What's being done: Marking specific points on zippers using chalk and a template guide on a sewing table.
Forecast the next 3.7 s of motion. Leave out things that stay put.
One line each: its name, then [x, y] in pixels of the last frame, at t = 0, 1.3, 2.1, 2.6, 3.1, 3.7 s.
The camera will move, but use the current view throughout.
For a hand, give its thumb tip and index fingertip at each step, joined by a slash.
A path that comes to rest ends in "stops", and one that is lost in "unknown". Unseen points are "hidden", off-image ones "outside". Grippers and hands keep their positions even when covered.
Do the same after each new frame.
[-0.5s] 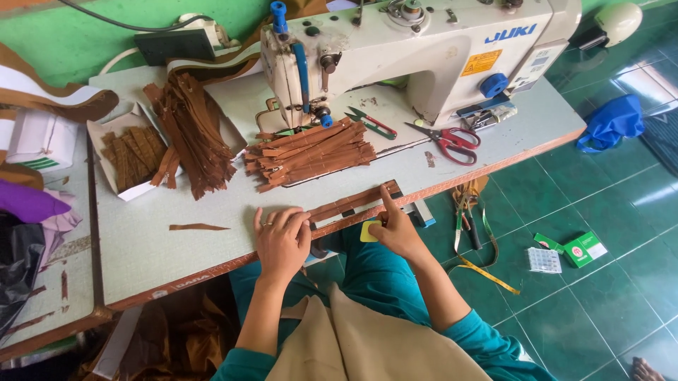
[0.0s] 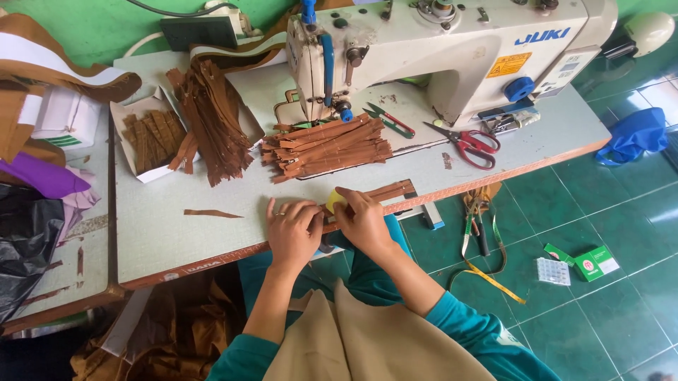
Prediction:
yellow tailor's chalk: [335, 200] [362, 196] [410, 182] [419, 170] [428, 167] [431, 168]
single brown zipper: [379, 194] [347, 205] [365, 202] stops
left hand: [321, 212]/[320, 212] [323, 212]/[323, 211] [330, 226]/[322, 213] [323, 210]/[321, 206] stops
right hand: [339, 204]/[338, 189] [365, 202]/[364, 185] [399, 210]/[403, 181] [413, 186]/[416, 166] [413, 180]/[422, 164] [411, 184]/[425, 164]

